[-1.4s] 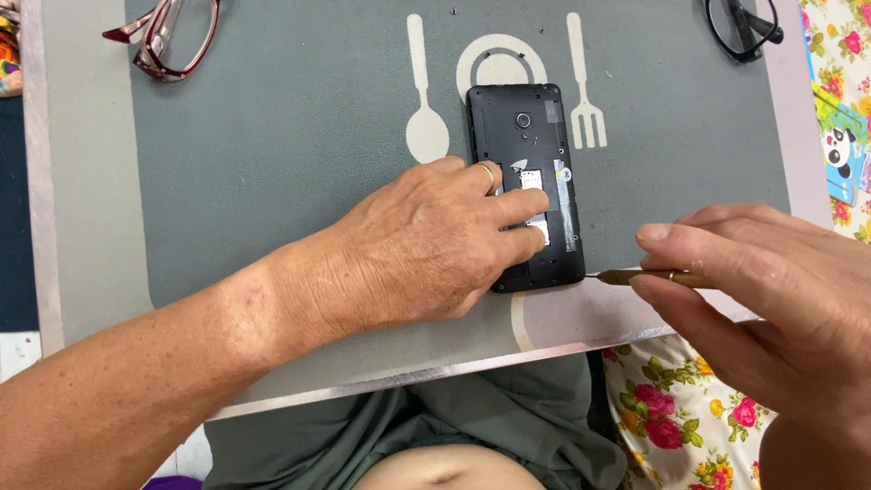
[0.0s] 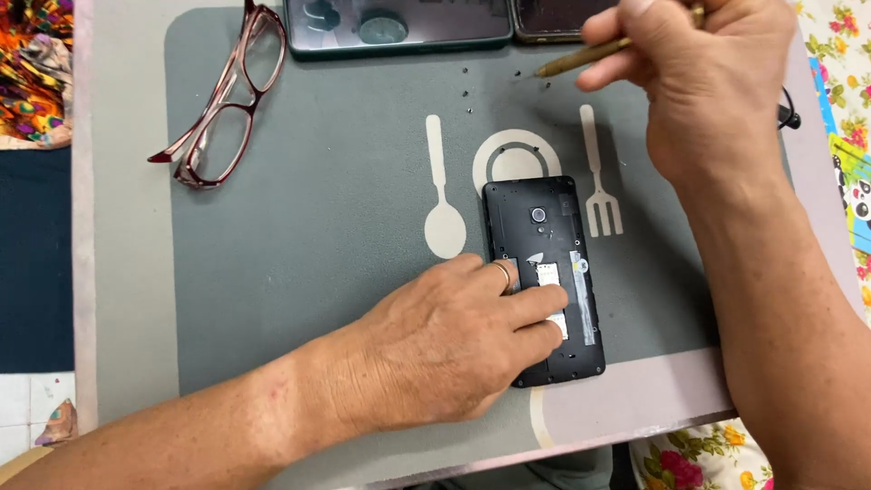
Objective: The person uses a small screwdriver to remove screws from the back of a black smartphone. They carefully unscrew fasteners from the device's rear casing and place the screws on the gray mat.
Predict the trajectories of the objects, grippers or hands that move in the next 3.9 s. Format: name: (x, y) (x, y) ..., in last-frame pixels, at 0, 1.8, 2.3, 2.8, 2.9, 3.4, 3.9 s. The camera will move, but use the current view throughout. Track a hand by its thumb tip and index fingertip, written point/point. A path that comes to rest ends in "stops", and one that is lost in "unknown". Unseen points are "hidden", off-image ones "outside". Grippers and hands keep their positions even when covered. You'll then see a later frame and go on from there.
small gold screwdriver: (606, 50) hidden hidden hidden (561, 51) (543, 59) (542, 56)
left hand: (506, 330)/(523, 337) (509, 290)/(530, 305) (494, 329)/(509, 333) (504, 334)/(518, 334) (507, 333)/(520, 333) (508, 337)/(526, 327) (503, 345)/(533, 321)

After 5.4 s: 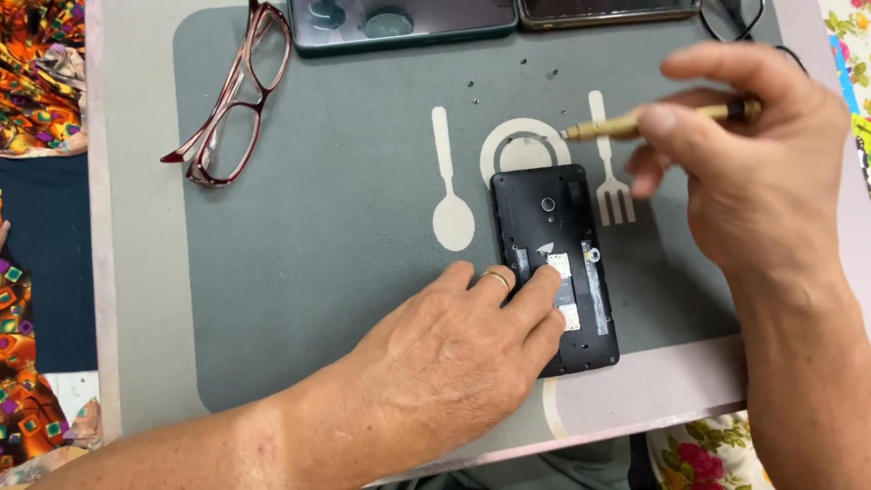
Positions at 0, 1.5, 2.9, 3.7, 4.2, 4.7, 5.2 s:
small gold screwdriver: (637, 124) (602, 165) (580, 141) (558, 112) (543, 135) (543, 131) (550, 127)
tiny dark screw: (525, 140) (504, 179) (505, 181) hidden hidden hidden hidden
left hand: (507, 328)/(527, 321) (521, 333)/(535, 323) (517, 339)/(542, 319) (503, 333)/(541, 313) (512, 338)/(539, 316) (517, 339)/(540, 317) (521, 339)/(543, 318)
right hand: (637, 117)/(665, 70) (603, 155)/(624, 121) (584, 149)/(549, 94) (537, 124)/(497, 70) (544, 131)/(469, 92) (551, 128)/(461, 91) (526, 123)/(489, 87)

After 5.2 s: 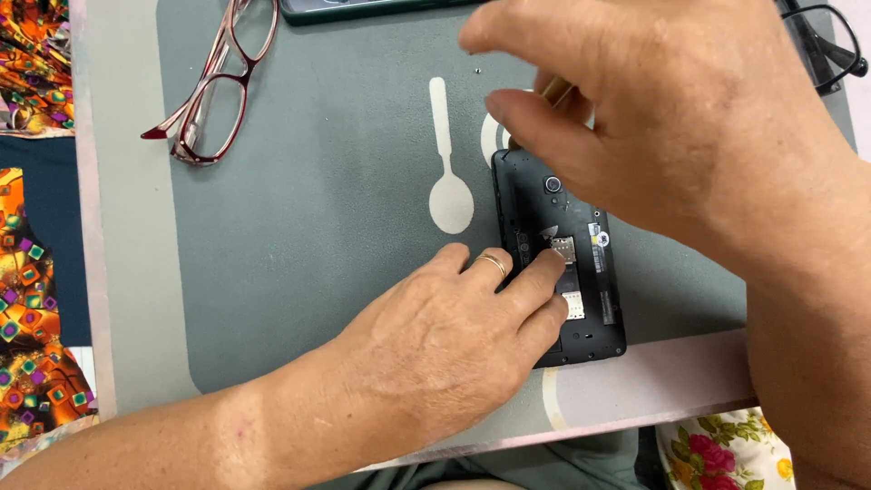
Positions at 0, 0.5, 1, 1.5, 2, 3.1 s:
left hand: (518, 327)/(543, 305) (516, 326)/(543, 306) (515, 326)/(545, 305) (511, 330)/(546, 303) (505, 329)/(540, 306) (485, 300)/(522, 216)
right hand: (527, 91)/(484, 49) (505, 86)/(504, 46) (536, 69)/(465, 38) (535, 93)/(452, 75) (519, 92)/(467, 59) (512, 75)/(453, 37)

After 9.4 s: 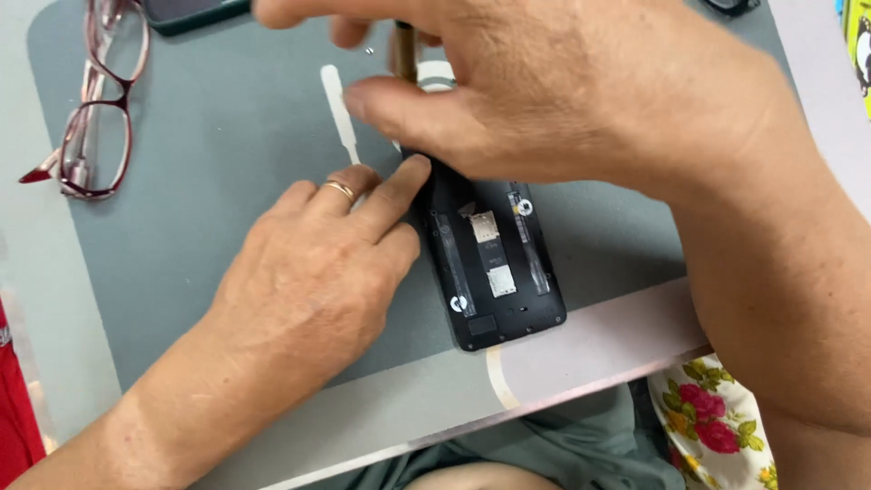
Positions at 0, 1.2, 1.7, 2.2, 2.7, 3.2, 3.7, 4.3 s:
small gold screwdriver: hidden (416, 75) (410, 72) (406, 65) (392, 87) (417, 60) (413, 50) (418, 67)
left hand: (364, 253)/(377, 255) (382, 254)/(392, 260) (395, 255)/(404, 254) (395, 252)/(406, 253) (401, 249)/(409, 258) (391, 253)/(397, 264) (332, 250)/(364, 247) (369, 261)/(381, 257)

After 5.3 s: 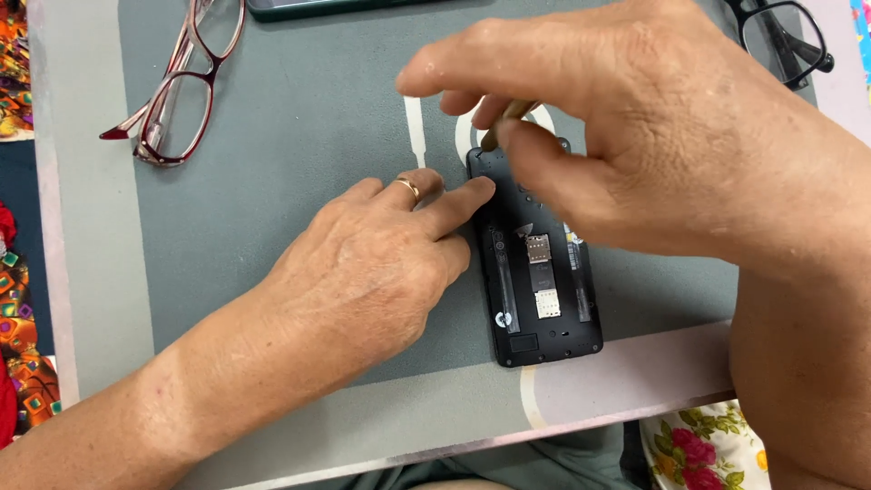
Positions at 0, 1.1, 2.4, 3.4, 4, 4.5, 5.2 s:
small gold screwdriver: (513, 114) (533, 89) (536, 85) (519, 96) (531, 84) (521, 93) hidden
left hand: (417, 263)/(432, 262) (422, 264)/(430, 268) (421, 259)/(434, 261) (405, 262)/(432, 259) (405, 263)/(429, 263) (417, 259)/(442, 252) (396, 260)/(424, 267)
right hand: (532, 108)/(420, 81) (527, 69)/(458, 35) (507, 69)/(450, 42) (511, 104)/(426, 41) (509, 83)/(450, 23) (507, 92)/(441, 37) (509, 81)/(446, 46)

